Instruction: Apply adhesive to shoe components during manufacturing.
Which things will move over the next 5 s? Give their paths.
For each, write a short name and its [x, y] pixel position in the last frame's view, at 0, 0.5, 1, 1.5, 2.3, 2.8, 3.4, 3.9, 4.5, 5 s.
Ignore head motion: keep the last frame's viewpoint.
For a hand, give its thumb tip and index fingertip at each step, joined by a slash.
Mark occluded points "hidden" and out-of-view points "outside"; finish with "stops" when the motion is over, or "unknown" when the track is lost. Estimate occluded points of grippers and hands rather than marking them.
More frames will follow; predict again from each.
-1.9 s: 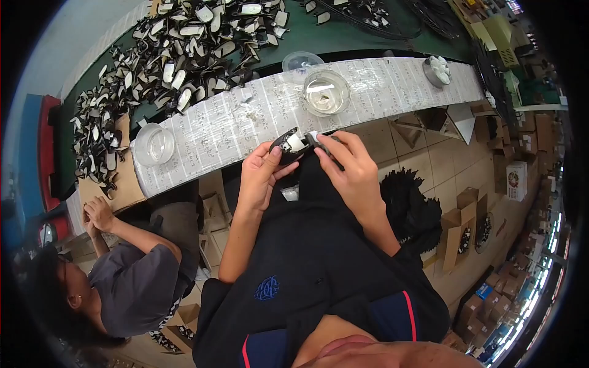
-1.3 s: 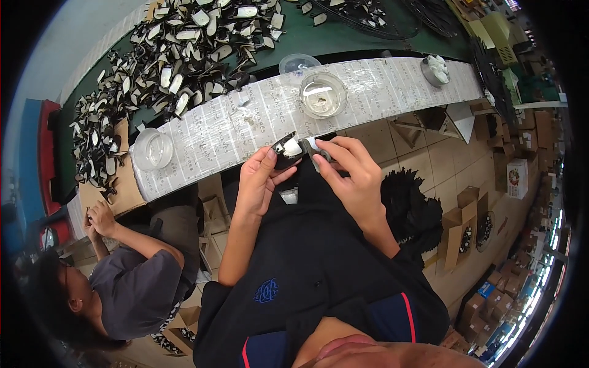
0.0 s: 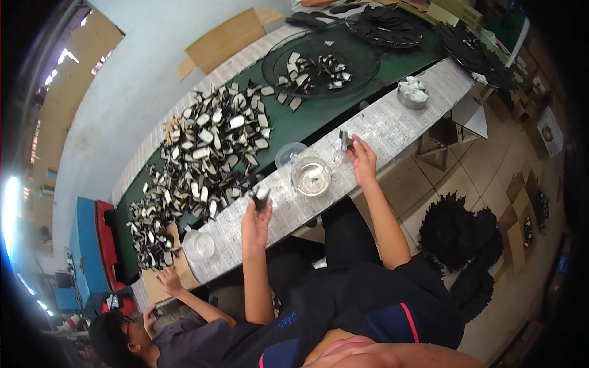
metal clip applicator with white pad: [345, 141] [338, 141] [344, 142] [344, 141] [283, 218] [280, 233] [281, 235] [283, 235] [285, 228] [287, 225]
black and white shoe component: hidden hidden [248, 139] [250, 218] [270, 229] [276, 231] [278, 231] [280, 229] stops
left hand: [250, 201]/[259, 197] [260, 133]/[252, 126] [254, 138]/[253, 141] [235, 213]/[249, 210] [265, 235]/[269, 229] [274, 236]/[277, 227] [276, 236]/[279, 227] stops
right hand: [357, 142]/[354, 136] [348, 141]/[344, 136] [354, 143]/[350, 137] [354, 142]/[350, 136] [299, 224]/[291, 213] [291, 245]/[280, 235] [293, 246]/[281, 237] [296, 243]/[286, 231] [295, 238]/[285, 228] [298, 233]/[291, 220]

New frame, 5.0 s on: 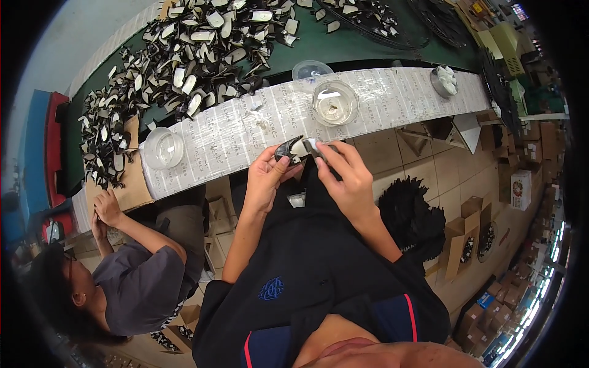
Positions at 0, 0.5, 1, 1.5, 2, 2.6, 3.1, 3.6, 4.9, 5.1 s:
metal clip applicator with white pad: [312, 148] [304, 153] [325, 142] [303, 153] [356, 123] [372, 89] [363, 93] stops
black and white shoe component: [291, 151] [288, 150] [291, 151] [289, 151] [294, 151] [268, 193] [318, 31] hidden hidden hidden
black and white shoe component: hidden hidden hidden hidden hidden hidden hidden hidden [255, 35] [264, 92]
left hand: [286, 156]/[290, 146] [282, 153]/[288, 145] [280, 151]/[289, 146] [280, 150]/[289, 145] [280, 152]/[290, 146] [251, 198]/[282, 168] [304, 28]/[313, 28] [253, 34]/[248, 22] [249, 39]/[248, 33] [256, 89]/[266, 87]
right hand: [322, 162]/[322, 144] [309, 169]/[307, 153] [331, 157]/[332, 141] [312, 170]/[310, 154] [364, 131]/[367, 119] [383, 93]/[381, 87] [371, 96]/[371, 92] stops

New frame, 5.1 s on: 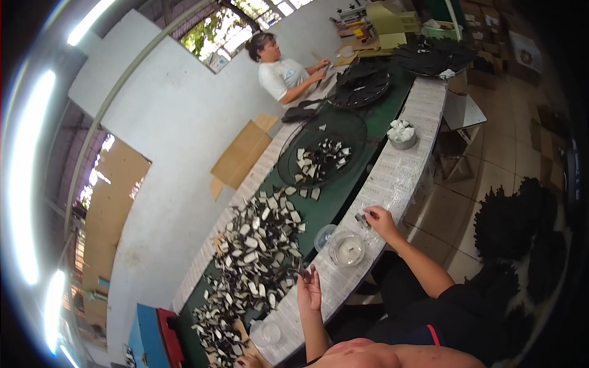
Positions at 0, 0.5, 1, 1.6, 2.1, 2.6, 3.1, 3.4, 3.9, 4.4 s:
metal clip applicator with white pad: [362, 219] [366, 217] [342, 266] [332, 300] [334, 301] [334, 297] [335, 291] [339, 285] [333, 298] [336, 294]
black and white shoe component: [303, 273] [322, 300] [331, 302] [335, 299] [336, 299] [338, 298] [340, 298] [341, 295] [338, 297] [337, 298]
left hand: [297, 274]/[302, 270] [311, 307]/[313, 298] [323, 310]/[327, 300] [334, 306]/[332, 296] [336, 305]/[333, 294] [339, 304]/[335, 294] [339, 304]/[335, 294] [336, 304]/[334, 294] [333, 303]/[334, 296] [331, 304]/[333, 296]
right hand: [367, 215]/[366, 211] [369, 213]/[367, 209] [352, 267]/[348, 258] [344, 309]/[332, 302] [346, 304]/[336, 299] [346, 299]/[336, 293] [346, 297]/[337, 290] [350, 288]/[342, 281] [342, 302]/[335, 294] [346, 300]/[340, 291]

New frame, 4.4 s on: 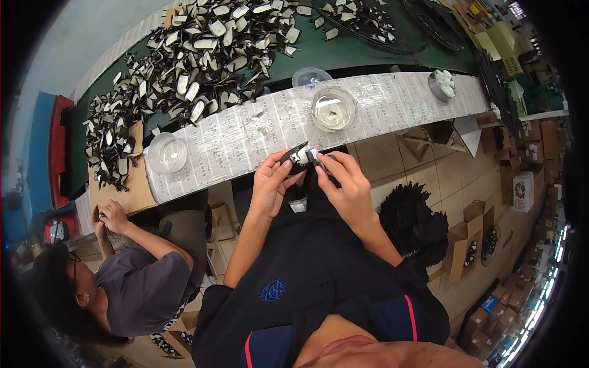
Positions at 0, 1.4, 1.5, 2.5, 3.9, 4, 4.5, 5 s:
metal clip applicator with white pad: [314, 158] [368, 124] [371, 124] [359, 89] [363, 93] [369, 95] [370, 88] [385, 92]
black and white shoe component: hidden hidden hidden hidden [289, 175] [303, 203] [307, 198] [264, 177]
left hand: [286, 161]/[290, 152] [285, 162]/[291, 152] [285, 161]/[291, 152] [287, 5]/outside [284, 172]/[285, 155] [307, 204]/[310, 182] [310, 199]/[318, 195] [258, 180]/[262, 175]
right hand: [320, 172]/[323, 157] [375, 132]/[376, 122] [378, 130]/[379, 120] [370, 90]/[366, 86] [376, 92]/[373, 88] [381, 93]/[378, 89] [380, 84]/[376, 80] [388, 94]/[387, 89]

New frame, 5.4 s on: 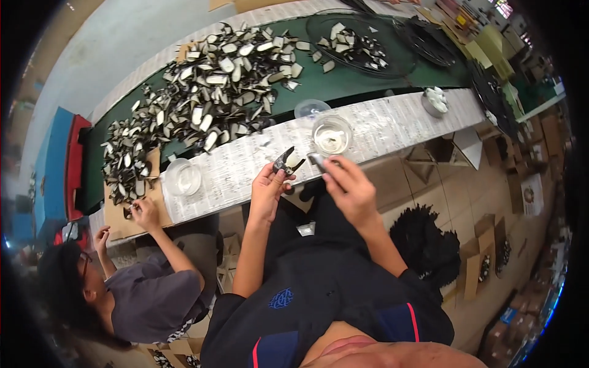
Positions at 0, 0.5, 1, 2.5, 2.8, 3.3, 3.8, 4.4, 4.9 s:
metal clip applicator with white pad: [318, 162] [308, 174] [307, 175] [317, 172] [328, 167] [320, 174] [330, 168] [319, 174] [331, 167]
black and white shoe component: [287, 164] [296, 171] [297, 172] [307, 178] stops
left hand: [282, 171]/[284, 163] [294, 176]/[297, 170] [294, 177]/[299, 173] [302, 184]/[304, 180] [298, 184]/[301, 181] stops
right hand: [330, 175]/[329, 161] [316, 189]/[313, 177] [314, 192]/[310, 179] [325, 187]/[323, 173] [335, 180]/[336, 167] [324, 187]/[323, 173] [336, 178]/[339, 165] [323, 185]/[324, 172] [336, 177]/[337, 164]

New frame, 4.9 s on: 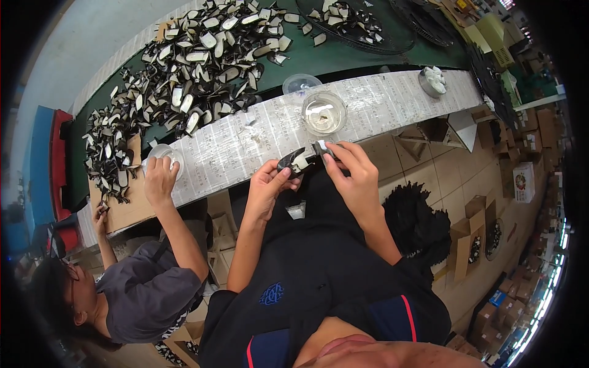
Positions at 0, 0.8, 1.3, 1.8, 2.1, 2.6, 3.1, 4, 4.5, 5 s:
metal clip applicator with white pad: [322, 149] [301, 160] [321, 149] [351, 110] [355, 102] [351, 100] [350, 101] [349, 100] [327, 121] [292, 158]
black and white shoe component: [294, 163] [289, 161] [290, 162] [285, 155] [246, 105] hidden hidden hidden hidden hidden
black and white shoe component: hidden hidden hidden hidden hidden hidden [269, 41] [270, 129] [263, 144] [282, 155]
left hand: [287, 169]/[289, 167] [283, 164]/[287, 163] [280, 164]/[288, 163] [270, 158]/[279, 159] [235, 106]/[243, 107] [260, 54]/[252, 42] [264, 45]/[262, 42] [264, 136]/[262, 127] [259, 154]/[255, 134] [281, 165]/[279, 150]
right hand: [328, 160]/[330, 145] [306, 179]/[303, 164] [326, 162]/[328, 149] [361, 109]/[361, 102] [363, 103]/[363, 99] [359, 103]/[361, 98] [359, 104]/[360, 99] [356, 101]/[358, 97] [339, 130]/[342, 118] [301, 175]/[297, 162]

